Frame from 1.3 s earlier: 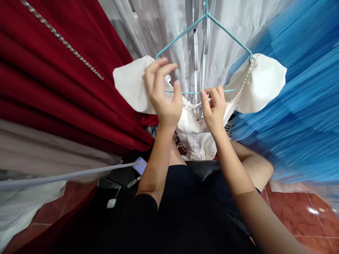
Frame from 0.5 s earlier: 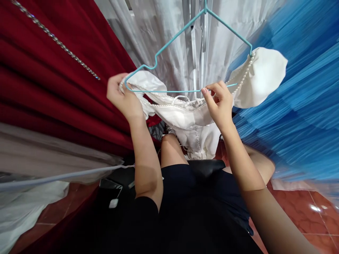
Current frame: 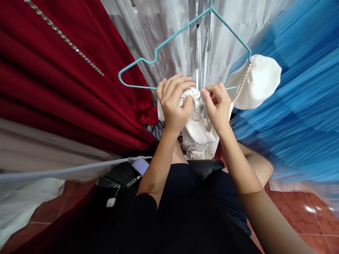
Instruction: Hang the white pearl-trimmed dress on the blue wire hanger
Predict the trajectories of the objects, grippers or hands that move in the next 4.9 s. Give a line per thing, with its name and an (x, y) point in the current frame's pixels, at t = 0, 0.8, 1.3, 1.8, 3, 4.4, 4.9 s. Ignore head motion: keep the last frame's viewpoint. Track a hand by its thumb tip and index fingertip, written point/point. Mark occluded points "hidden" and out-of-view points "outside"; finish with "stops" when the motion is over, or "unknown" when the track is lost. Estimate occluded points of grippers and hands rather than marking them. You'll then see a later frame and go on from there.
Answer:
white pearl-trimmed dress: (200, 127) (206, 126) (213, 127) (200, 130) (183, 131) (188, 132) (191, 133)
blue wire hanger: (201, 54) (203, 54) (207, 56) (205, 57) (207, 56) (212, 56) (210, 56)
left hand: (187, 94)/(194, 89) (192, 95)/(198, 92) (193, 95)/(201, 91) (194, 97)/(202, 94) (116, 69)/(117, 53) (158, 64)/(163, 72) (182, 72)/(171, 55)
right hand: (204, 90)/(202, 93) (257, 64)/(255, 53) (278, 94)/(288, 82) (213, 95)/(207, 92) (213, 97)/(211, 95) (211, 93)/(213, 94) (209, 94)/(212, 94)

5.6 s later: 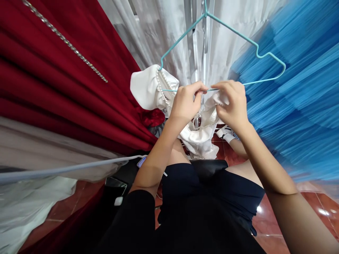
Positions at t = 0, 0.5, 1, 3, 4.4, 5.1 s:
white pearl-trimmed dress: (196, 134) (211, 119) (207, 122) (198, 126) (194, 121) (197, 130)
blue wire hanger: (208, 58) (206, 58) (204, 58) (203, 57) (204, 56) (197, 57)
left hand: (199, 93)/(209, 92) (198, 94)/(209, 93) (196, 95)/(206, 94) (161, 62)/(167, 48) (121, 73)/(130, 68) (138, 109)/(135, 106)
right hand: (217, 100)/(212, 90) (294, 60)/(290, 65) (272, 52)/(275, 49) (202, 87)/(205, 99) (205, 84)/(209, 96) (199, 88)/(203, 97)

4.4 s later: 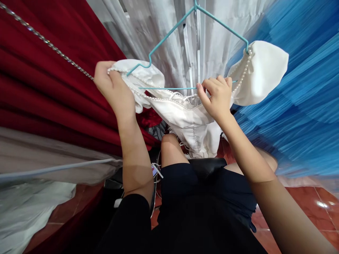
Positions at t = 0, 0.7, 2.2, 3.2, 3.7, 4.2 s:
white pearl-trimmed dress: (191, 120) (193, 129) (199, 128) (204, 126) (207, 125) (211, 125)
blue wire hanger: (197, 52) (190, 53) (192, 55) (192, 54) (194, 54) (196, 53)
left hand: (112, 73)/(121, 67) (131, 110)/(128, 107) (187, 95)/(190, 96) stops
right hand: (200, 82)/(205, 94) (194, 86)/(199, 95) (198, 88)/(201, 92) (244, 62)/(248, 55) (275, 59)/(268, 60) (286, 75)/(278, 74)

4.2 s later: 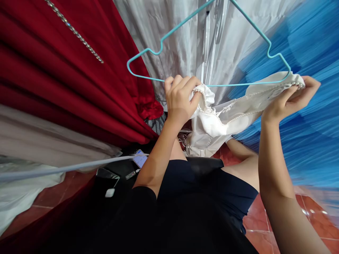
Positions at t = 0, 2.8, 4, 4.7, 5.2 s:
white pearl-trimmed dress: (216, 126) (194, 129) (204, 125) (210, 119) (211, 119)
left hand: (197, 90)/(200, 90) (144, 30)/(156, 19) (213, 88)/(219, 91) stops
right hand: (302, 83)/(294, 81) (226, 84)/(222, 85) (265, 86)/(263, 82) (291, 81)/(297, 73) (296, 59)/(297, 54)

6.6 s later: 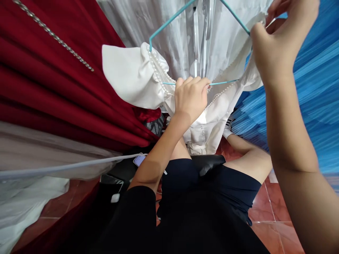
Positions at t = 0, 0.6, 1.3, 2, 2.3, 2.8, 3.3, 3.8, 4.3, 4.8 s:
white pearl-trimmed dress: (206, 121) (206, 122) (205, 124) (198, 117) (194, 114) (202, 122) (203, 123) (205, 122) (206, 122) (208, 123)
left hand: (206, 86)/(211, 89) (207, 84)/(211, 88) (203, 88)/(209, 89) (142, 59)/(149, 43) (101, 48)/(114, 40) (175, 99)/(179, 95) (193, 89)/(197, 84) (192, 88)/(196, 85) (192, 89)/(195, 87) (192, 90)/(194, 88)
right hand: (270, 28)/(281, 15) (257, 53)/(254, 36) (208, 80)/(206, 87) (199, 78)/(212, 93) (200, 77)/(215, 91) (195, 77)/(205, 89) (205, 80)/(207, 85) (262, 67)/(260, 45) (270, 44)/(262, 57) (277, 26)/(266, 38)

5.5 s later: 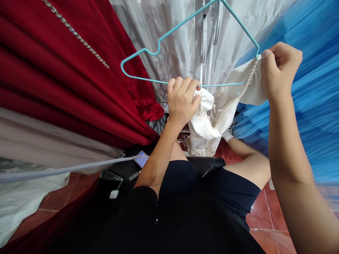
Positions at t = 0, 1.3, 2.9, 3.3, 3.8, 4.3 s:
white pearl-trimmed dress: (211, 126) (212, 126) (222, 132) (211, 122) (208, 124) (204, 133)
blue wire hanger: (210, 48) (210, 49) (215, 49) (222, 46) (224, 45) (204, 46)
left hand: (196, 93)/(199, 91) (195, 94)/(199, 91) (197, 91)/(202, 89) (200, 95)/(206, 85) (207, 102)/(210, 97) (211, 111)/(210, 109)
right hand: (269, 50)/(269, 65) (300, 48)/(291, 71) (295, 87)/(297, 104) (245, 56)/(258, 89) (230, 68)/(239, 95) (223, 82)/(227, 96)

